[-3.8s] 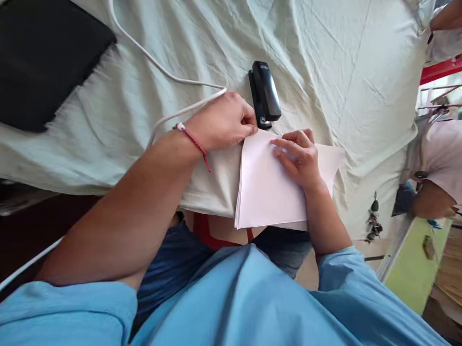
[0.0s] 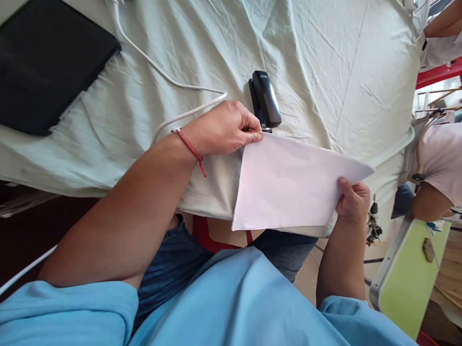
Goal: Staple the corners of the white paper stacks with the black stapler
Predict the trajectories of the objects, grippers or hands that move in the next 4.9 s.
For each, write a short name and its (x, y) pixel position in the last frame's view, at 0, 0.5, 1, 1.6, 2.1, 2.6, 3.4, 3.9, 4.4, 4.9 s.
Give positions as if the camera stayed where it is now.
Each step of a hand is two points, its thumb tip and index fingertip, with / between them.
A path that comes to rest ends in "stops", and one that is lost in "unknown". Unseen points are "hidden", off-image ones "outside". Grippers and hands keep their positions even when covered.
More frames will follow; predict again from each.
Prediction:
white paper stack: (292, 183) (296, 165) (296, 164) (293, 168) (291, 178) (290, 181) (284, 192) stops
left hand: (261, 139)/(254, 148) (261, 146)/(253, 147) (261, 150)/(253, 147) (271, 134)/(253, 139) (256, 141)/(256, 133) (266, 112)/(250, 137) (246, 150)/(238, 151) (240, 151)/(241, 148) (252, 147)/(289, 138) (252, 163)/(304, 143)
right hand: (341, 176)/(342, 176) (341, 164)/(343, 161) (343, 162)/(343, 160) (341, 163)/(342, 160) (338, 166)/(339, 164) (337, 166)/(338, 164) unknown

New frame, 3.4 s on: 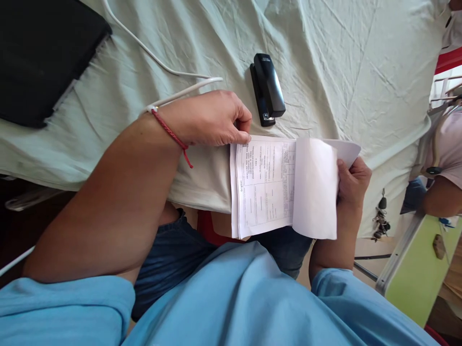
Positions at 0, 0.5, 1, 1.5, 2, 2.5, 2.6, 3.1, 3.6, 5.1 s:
white paper stack: (287, 185) (290, 185) (287, 188) (288, 188) (287, 191) (285, 194) (285, 195) (290, 188) (293, 185) (290, 174)
left hand: (248, 142)/(239, 143) (241, 143)/(242, 139) (254, 138)/(293, 128) (254, 155)/(309, 133) (259, 152)/(309, 128) (269, 161)/(272, 169) (275, 152)/(259, 168) (252, 138)/(263, 138) (252, 145)/(251, 147) (258, 102)/(268, 105)

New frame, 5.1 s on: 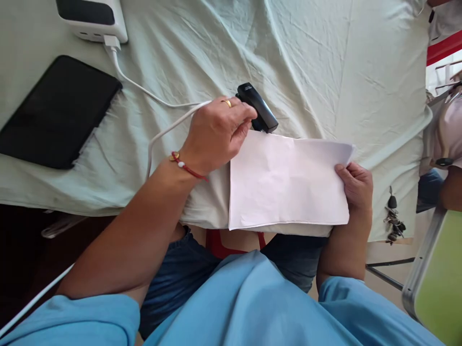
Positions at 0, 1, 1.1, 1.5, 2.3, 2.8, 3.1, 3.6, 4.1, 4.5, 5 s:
black stapler: (258, 108) (249, 111) stops
left hand: (245, 123)/(256, 122) (239, 135)/(262, 127) (241, 135)/(263, 121) (242, 137)/(250, 97) (233, 128)/(246, 109) (243, 127)/(256, 130) (235, 128)/(242, 109) (236, 153)/(231, 156) (235, 157)/(228, 160) (234, 158)/(222, 160) (235, 158)/(216, 159)

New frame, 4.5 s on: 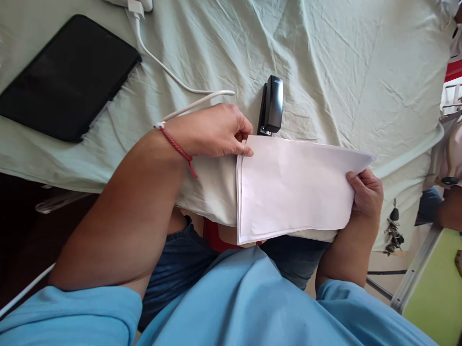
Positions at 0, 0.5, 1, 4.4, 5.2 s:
left hand: (250, 152)/(238, 152) (251, 152)/(232, 151) (251, 161)/(242, 160) (244, 148)/(234, 150) (248, 139)/(249, 143)

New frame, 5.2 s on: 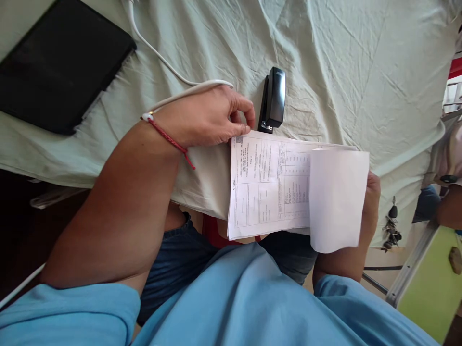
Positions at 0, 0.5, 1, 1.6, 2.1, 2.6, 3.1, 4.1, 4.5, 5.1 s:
white paper stack: (295, 187) (292, 189) (292, 189) (292, 189) (294, 189) (292, 190) (292, 191) (294, 192) (293, 192) (293, 198)
left hand: (248, 134)/(249, 138) (251, 140)/(246, 144) (250, 144)/(242, 144) (247, 141)/(239, 146) (248, 140)/(245, 146) (245, 141)/(243, 147) (241, 142)/(234, 146) (253, 142)/(253, 150) (265, 139)/(267, 145) (254, 167)/(266, 189)

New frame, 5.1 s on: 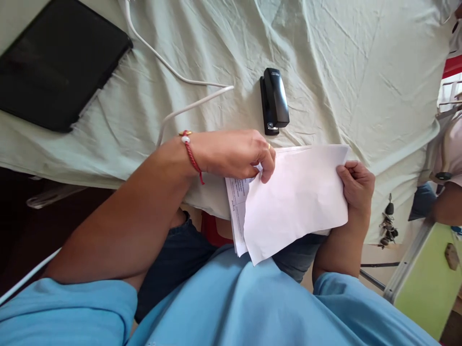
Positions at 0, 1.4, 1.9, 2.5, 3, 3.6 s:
white paper stack: (291, 196) (297, 189) (293, 190) (295, 184) (303, 173) (305, 172)
left hand: (252, 165)/(264, 187) (256, 151)/(245, 156) (252, 149)/(247, 160) (249, 138)/(249, 143) (258, 121)/(269, 105) (274, 125)/(288, 116)
right hand: (337, 166)/(339, 168) (356, 166)/(359, 171) (340, 172)/(342, 171) (346, 163)/(344, 167) (352, 161)/(351, 166) (354, 161)/(354, 166)

